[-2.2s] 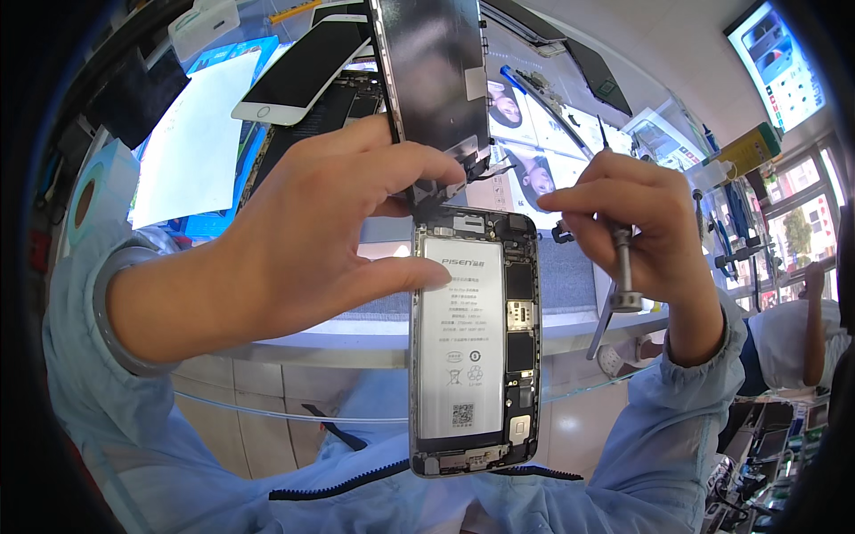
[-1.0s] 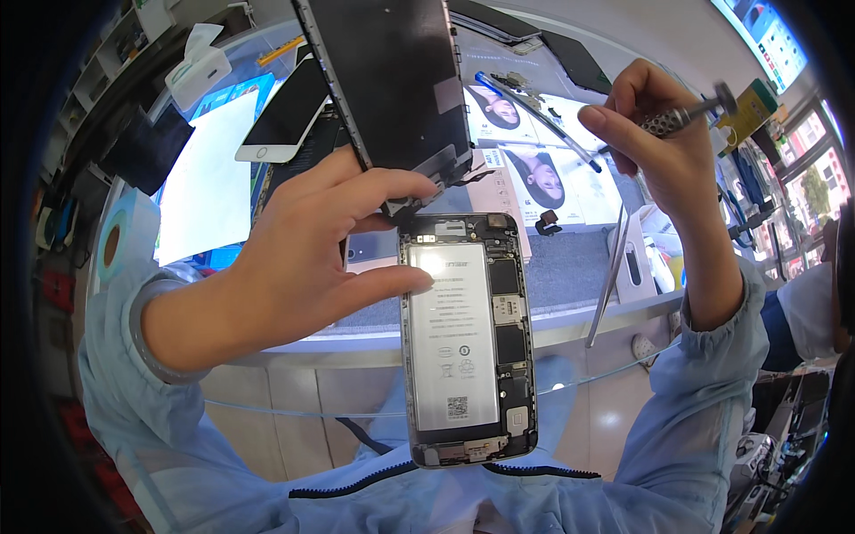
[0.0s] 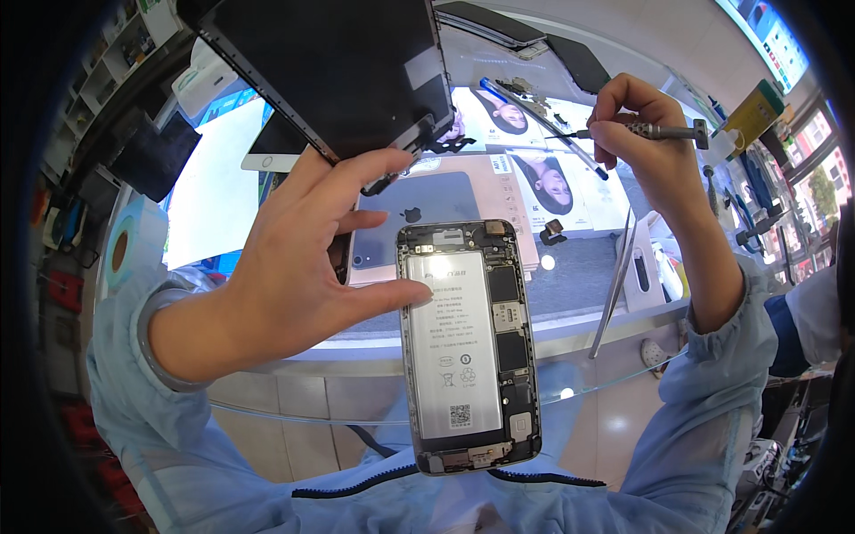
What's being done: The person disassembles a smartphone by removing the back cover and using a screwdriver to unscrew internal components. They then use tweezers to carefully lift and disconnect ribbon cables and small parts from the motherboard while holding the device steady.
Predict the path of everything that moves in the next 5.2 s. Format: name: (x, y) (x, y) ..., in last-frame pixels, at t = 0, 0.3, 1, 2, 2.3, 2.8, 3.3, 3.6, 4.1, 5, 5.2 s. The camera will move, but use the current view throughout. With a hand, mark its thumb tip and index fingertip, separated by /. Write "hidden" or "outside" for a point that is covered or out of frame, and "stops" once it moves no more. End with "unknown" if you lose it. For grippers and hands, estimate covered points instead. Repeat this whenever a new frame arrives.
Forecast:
black phone display assembly: (341, 69) (289, 67) (312, 59) (337, 61) (329, 69) (331, 77) (334, 78) (369, 60) (403, 50) (389, 65) (392, 62)
silver precision screwdriver: (641, 131) (631, 136) (544, 118) (583, 114) (625, 150) (614, 163) (600, 152) (563, 181) (562, 183) (559, 195) (563, 194)
left hand: (413, 296)/(414, 154) (414, 298)/(387, 120) (417, 284)/(391, 117) (416, 273)/(397, 119) (415, 281)/(407, 122) (413, 282)/(407, 130) (414, 270)/(411, 126) (421, 246)/(424, 130) (418, 238)/(425, 148) (422, 242)/(431, 161) (425, 244)/(433, 166)
right hand: (597, 130)/(598, 123) (584, 133)/(585, 121) (514, 135)/(507, 111) (553, 129)/(546, 106) (609, 170)/(593, 155) (591, 191)/(579, 175) (591, 153)/(578, 147) (576, 163)/(553, 155) (555, 172)/(543, 164) (544, 189)/(536, 179) (540, 196)/(534, 180)

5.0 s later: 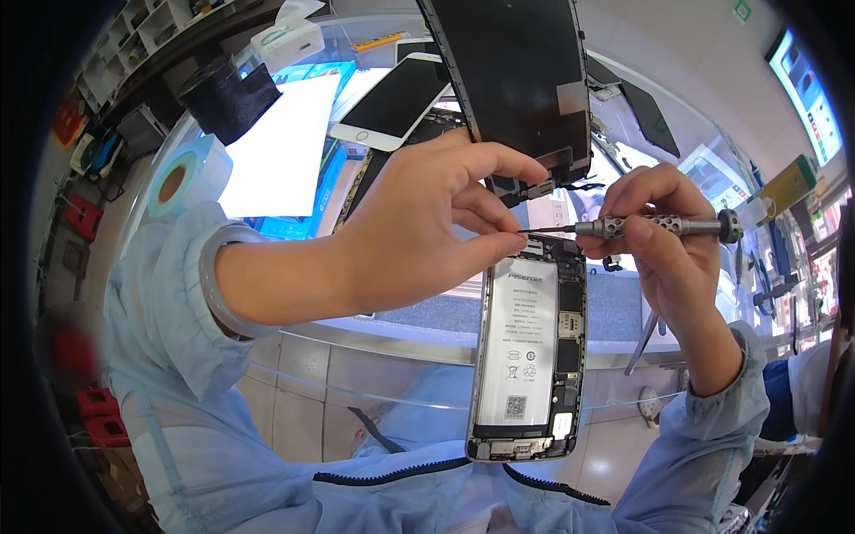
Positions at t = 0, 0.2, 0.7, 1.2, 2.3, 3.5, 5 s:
black phone display assembly: (514, 80) (517, 78) (518, 76) (520, 79) (517, 83) (522, 96) (533, 91)
silver precision screwdriver: (639, 228) (641, 228) (635, 233) (632, 232) (672, 226) (681, 228) (642, 185)
left hand: (510, 245)/(531, 175) (512, 247)/(531, 180) (513, 248)/(534, 183) (514, 249)/(534, 187) (503, 254)/(531, 187) (498, 262)/(528, 189) (502, 265)/(535, 195)
right hand: (629, 221)/(621, 211) (625, 226)/(619, 212) (621, 228)/(615, 217) (614, 229)/(609, 213) (655, 218)/(651, 209) (642, 221)/(662, 199) (602, 214)/(684, 87)

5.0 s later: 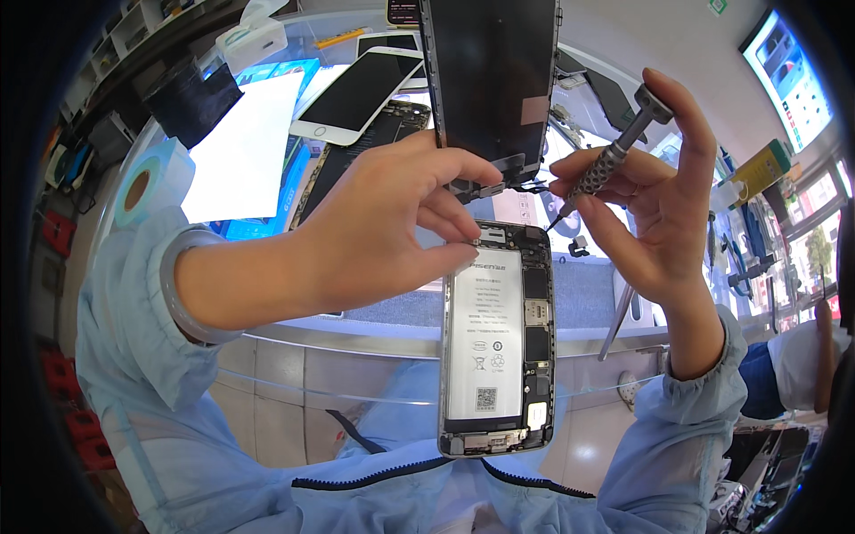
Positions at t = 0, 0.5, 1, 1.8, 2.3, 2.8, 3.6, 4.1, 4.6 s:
black phone display assembly: (490, 77) (477, 76) (472, 76) (483, 77) (470, 71) (403, 33) (412, 44) (446, 66) (450, 68)
silver precision screwdriver: (604, 166) (607, 159) (606, 159) (617, 165) (668, 127) (571, 74) (572, 127) (582, 145) (581, 148)
left hand: (463, 255)/(494, 182) (460, 256)/(490, 177) (459, 254)/(484, 176) (463, 253)/(489, 177) (466, 249)/(488, 166) (464, 207)/(449, 105) (460, 194)/(459, 110) (469, 218)/(477, 136) (469, 223)/(477, 143)
right hand: (564, 198)/(647, 67) (562, 196)/(641, 72) (566, 194)/(646, 81) (568, 191)/(664, 83) (632, 138)/(707, 73) (572, 81)/(617, 40) (597, 109)/(626, 52) (613, 128)/(652, 56) (610, 133)/(651, 56)

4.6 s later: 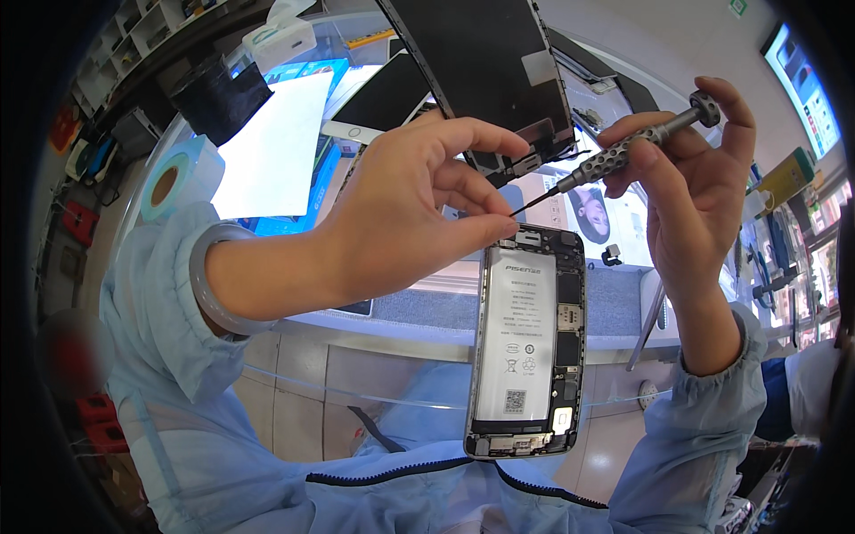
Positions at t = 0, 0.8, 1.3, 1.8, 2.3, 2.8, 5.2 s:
black phone display assembly: (488, 72) (494, 80) (494, 81) (494, 80) (502, 84) (502, 84) (517, 60)
silver precision screwdriver: (617, 158) (639, 163) (637, 164) (637, 169) (637, 176) (637, 169) (566, 129)
left hand: (506, 229)/(514, 149) (493, 265)/(514, 166) (495, 264)/(517, 163) (494, 265)/(516, 165) (497, 266)/(519, 165) (497, 266)/(519, 166) (526, 211)/(528, 161)
right hand: (646, 144)/(685, 66) (631, 171)/(678, 74) (626, 172)/(676, 76) unknown

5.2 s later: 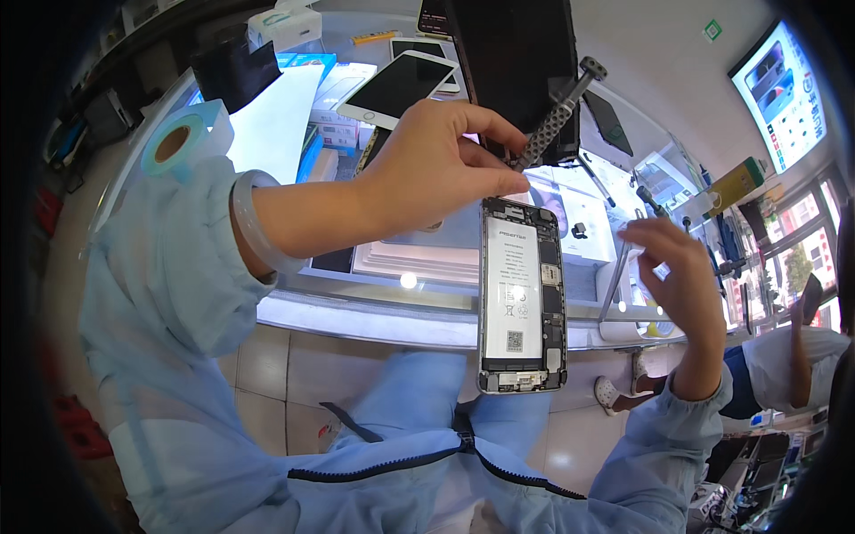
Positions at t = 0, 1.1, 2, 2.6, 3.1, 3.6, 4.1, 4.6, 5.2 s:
black phone display assembly: (518, 69) (513, 87) (512, 90) (510, 91) (512, 93) (513, 93) (516, 99) (518, 100) (516, 106)
silver precision screwdriver: (550, 125) (543, 124) (546, 127) (543, 125) (543, 127) (545, 128) (545, 143) (545, 146) (540, 155)
metal tweezers: (615, 278) (610, 251) (621, 230) (617, 248) (602, 268) (593, 276) (606, 269) (614, 259) (615, 222)
left hand: (516, 187)/(516, 150) (518, 181)/(515, 144) (517, 185)/(515, 145) (517, 185)/(515, 147) (517, 184)/(514, 147) (516, 187)/(514, 149) (514, 196)/(513, 160) (514, 198)/(513, 163) (511, 209)/(509, 171)
right hand: (643, 253)/(628, 234) (586, 244)/(595, 231) (598, 234)/(605, 214) (603, 249)/(610, 234) (589, 269)/(588, 254) (585, 277)/(580, 263) (590, 266)/(588, 255) (600, 257)/(596, 245) (607, 231)/(598, 222)

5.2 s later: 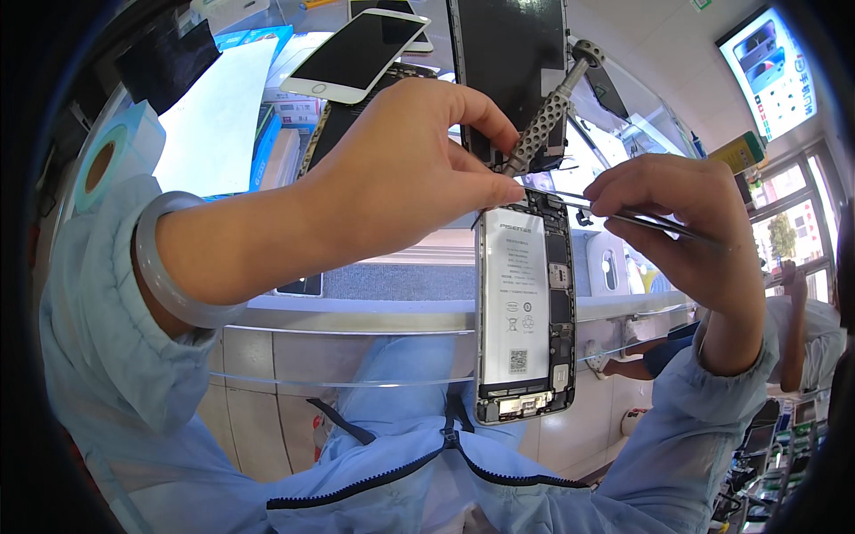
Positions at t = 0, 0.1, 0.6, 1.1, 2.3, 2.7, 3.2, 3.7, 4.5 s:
silver precision screwdriver: (540, 129) (538, 129) (536, 134) (533, 132) (530, 134) (530, 135) (530, 136) (531, 136) (544, 112)
metal tweezers: (633, 216) (633, 215) (631, 209) (643, 211) (591, 283) (565, 241) (557, 237) (562, 239) (616, 264)
right hand: (619, 224)/(612, 215) (619, 219)/(612, 212) (612, 215)/(608, 191) (629, 223)/(641, 194) (578, 279)/(589, 266) (575, 292)/(574, 273) (564, 290)/(563, 273) (571, 289)/(568, 267) (624, 282)/(620, 264)

